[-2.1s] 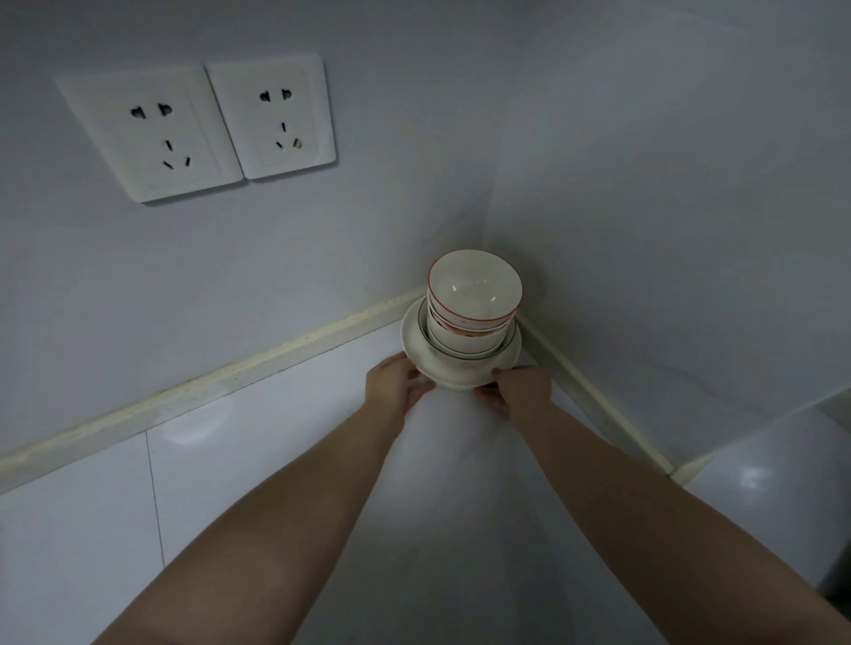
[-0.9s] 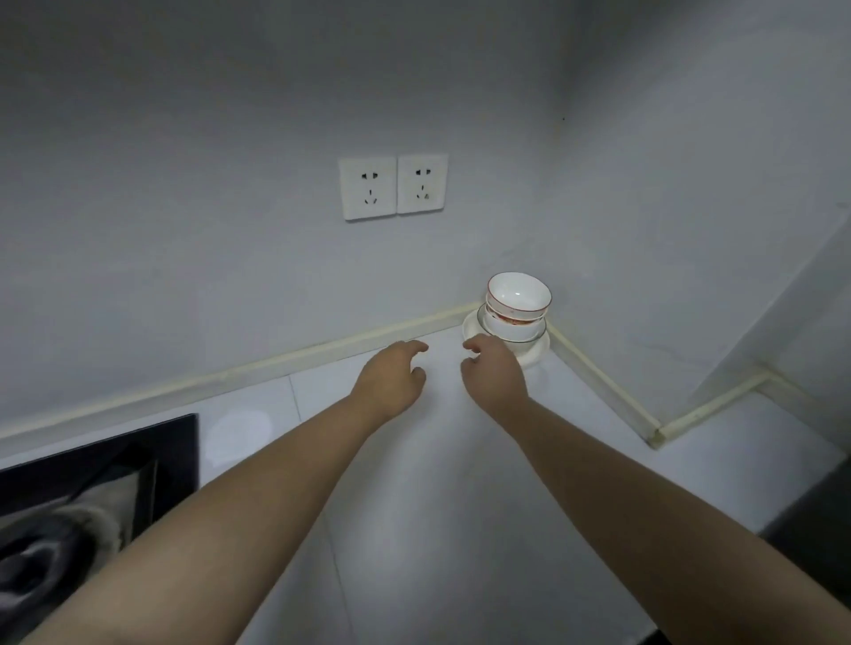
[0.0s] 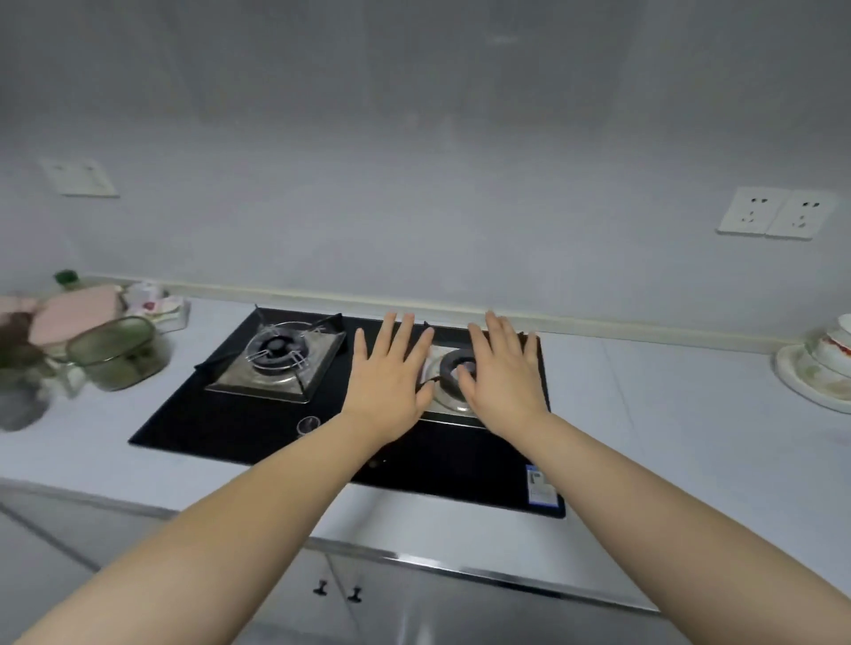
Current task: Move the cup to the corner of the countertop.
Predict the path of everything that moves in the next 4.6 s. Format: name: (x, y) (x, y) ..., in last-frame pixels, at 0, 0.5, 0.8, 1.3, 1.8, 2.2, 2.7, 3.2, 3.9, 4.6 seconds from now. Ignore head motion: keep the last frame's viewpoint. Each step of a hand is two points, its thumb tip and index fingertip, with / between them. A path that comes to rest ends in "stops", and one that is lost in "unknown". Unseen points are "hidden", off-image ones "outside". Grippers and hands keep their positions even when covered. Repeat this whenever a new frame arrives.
gray glass tumbler: (19, 399) (19, 399) (19, 399) (19, 399) (19, 399) (19, 399) (4, 400) (14, 357) (39, 330) (92, 318)
green ribbed glass mug: (19, 363) (19, 363) (19, 363) (19, 363) (19, 363) (19, 363) (19, 363) (5, 372) (21, 370) (53, 325)
left hand: (435, 374)/(429, 322) (240, 397)/(218, 342) (169, 378)/(147, 330) (78, 367)/(56, 333) outside outside outside outside outside (13, 316)/outside
right hand: (460, 362)/(473, 321) (263, 378)/(273, 328) (187, 353)/(206, 317) (94, 346)/(119, 324) (12, 356)/(48, 334) outside/(8, 352) outside outside/(1, 323) outside/(39, 295) (26, 326)/(92, 288)

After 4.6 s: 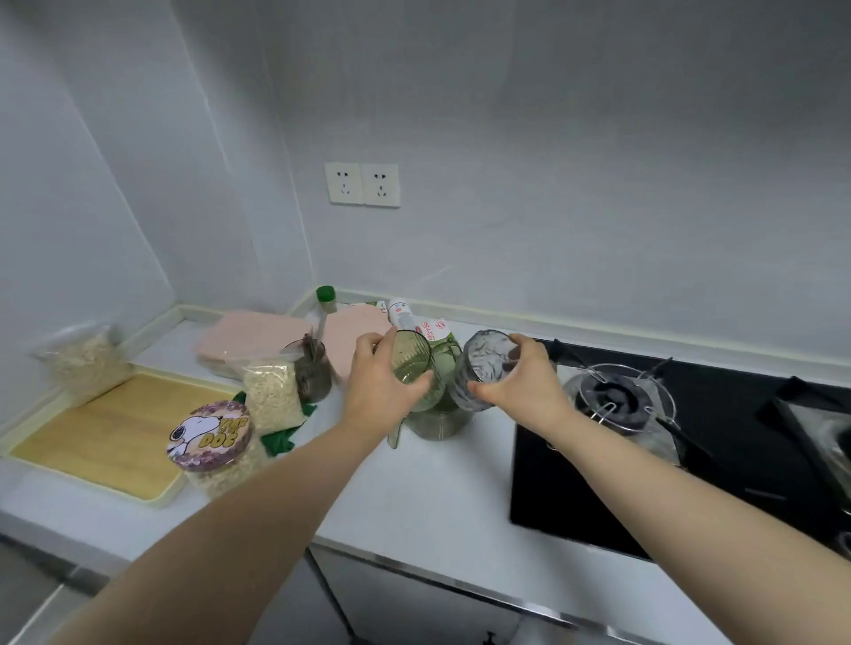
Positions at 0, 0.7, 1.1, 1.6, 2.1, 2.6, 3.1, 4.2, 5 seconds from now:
gray glass tumbler: (484, 368) outside outside outside outside outside outside outside outside
green ribbed glass mug: (415, 368) (799, 441) outside outside outside outside outside outside outside
left hand: (429, 368)/(391, 324) (846, 448)/(776, 369) outside outside outside outside outside outside outside
right hand: (465, 386)/(507, 335) outside outside outside outside outside outside outside outside

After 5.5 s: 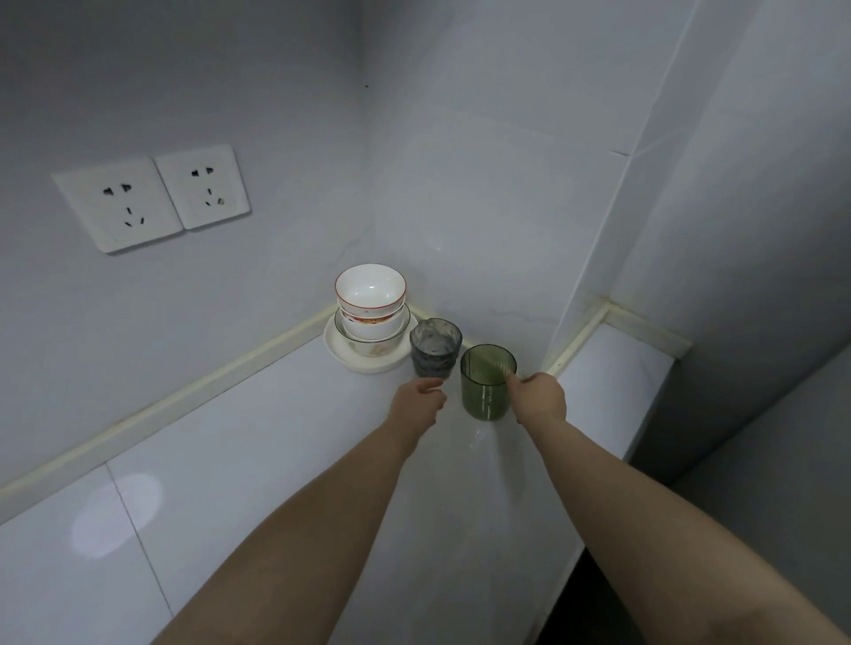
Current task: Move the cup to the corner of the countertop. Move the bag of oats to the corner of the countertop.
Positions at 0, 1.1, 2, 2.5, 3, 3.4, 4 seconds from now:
green ribbed glass mug: (488, 382) (496, 420) hidden hidden hidden hidden hidden
left hand: (443, 399)/(441, 382) (250, 470)/(231, 402) unknown
right hand: (505, 369)/(513, 395) (308, 438)/(322, 386) unknown

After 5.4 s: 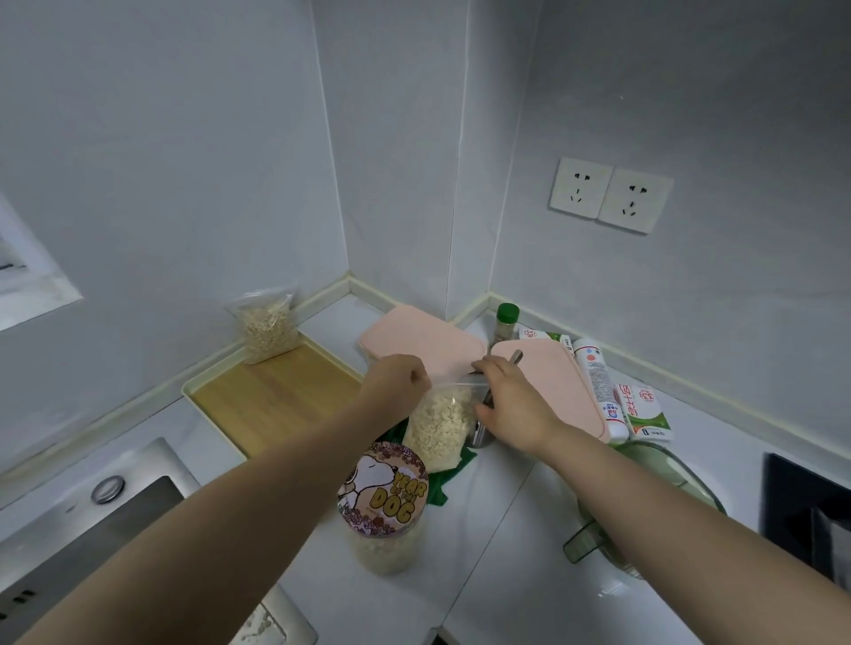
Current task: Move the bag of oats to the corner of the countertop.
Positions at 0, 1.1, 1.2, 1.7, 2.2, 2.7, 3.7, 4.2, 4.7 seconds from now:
clear bag of oats: (439, 428) (402, 358) (397, 352) (337, 330) (323, 332) (348, 334) (458, 322) (581, 463) outside
clear bag of oats: (267, 327) (267, 327) (267, 327) (267, 327) (267, 321) (284, 331) (369, 325) (463, 433) (769, 628)
left hand: (420, 375)/(419, 386) (353, 291)/(358, 296) (338, 288)/(344, 291) (257, 329)/(249, 319) (281, 328)/(243, 315) (283, 335)/(266, 329) (345, 297)/(355, 316) (458, 383)/(474, 415) outside/(820, 642)
right hand: (471, 400)/(472, 359) (390, 358)/(383, 350) (386, 354)/(379, 345) (315, 325)/(323, 326) (305, 322)/(308, 325) (329, 319)/(334, 327) (456, 298)/(445, 313) (591, 436)/(571, 438) outside

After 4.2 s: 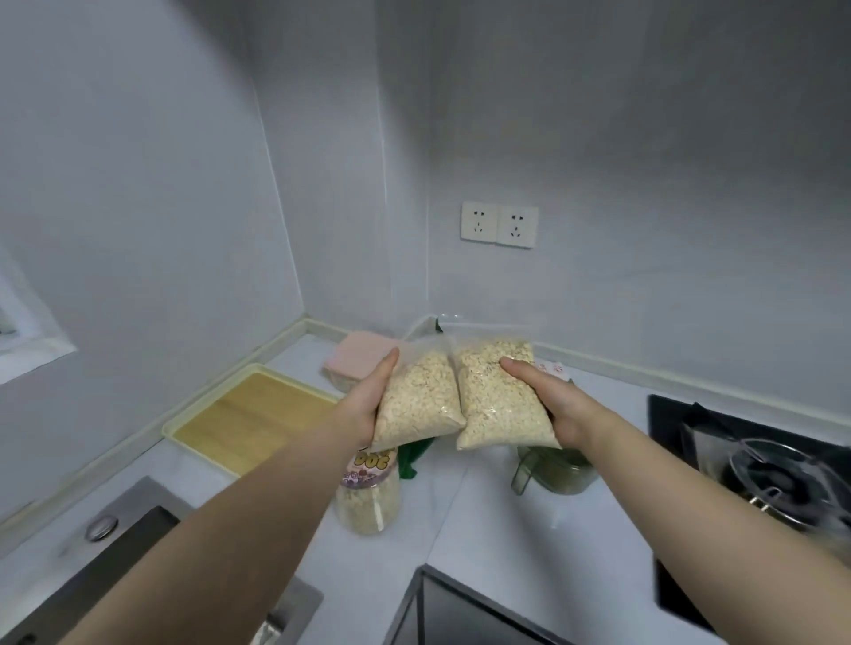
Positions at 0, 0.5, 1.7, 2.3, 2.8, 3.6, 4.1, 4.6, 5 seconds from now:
clear bag of oats: (500, 391) (692, 468) outside outside outside outside outside outside outside
clear bag of oats: (419, 395) (642, 467) outside outside outside outside outside outside hidden
left hand: (408, 349)/(425, 379) (642, 451)/(642, 450) outside outside outside outside outside unknown
right hand: (496, 360)/(489, 373) (760, 464)/(736, 476) unknown

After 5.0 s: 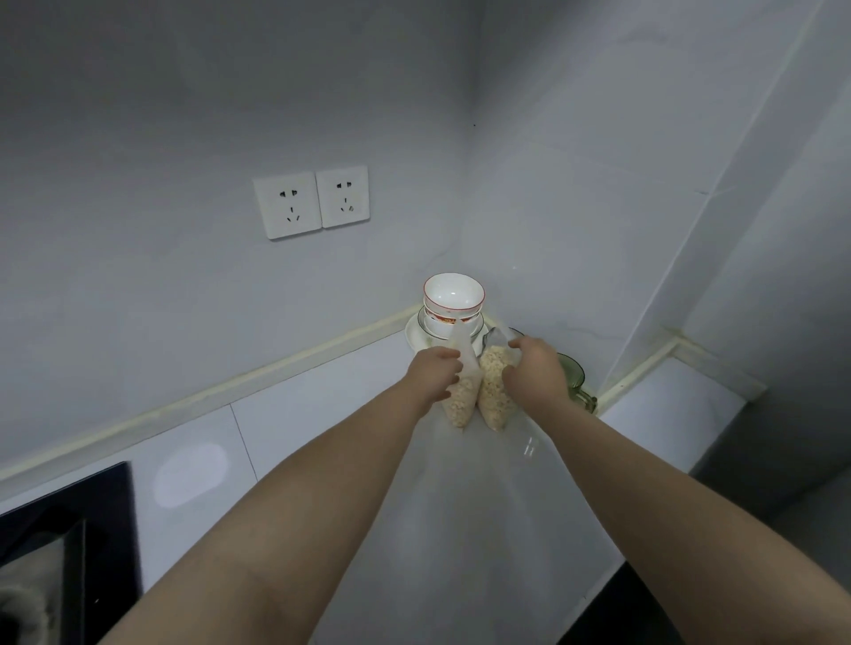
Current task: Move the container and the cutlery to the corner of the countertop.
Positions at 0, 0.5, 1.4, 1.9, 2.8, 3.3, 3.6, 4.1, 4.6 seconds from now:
clear bag of oats: (496, 384) (499, 360) (499, 360) hidden hidden hidden hidden hidden hidden
clear bag of oats: (461, 386) (440, 477) hidden hidden hidden hidden hidden hidden hidden
left hand: (458, 365)/(460, 354) (362, 397)/(362, 356) unknown
right hand: (513, 371)/(511, 345) (431, 400)/(427, 362) unknown

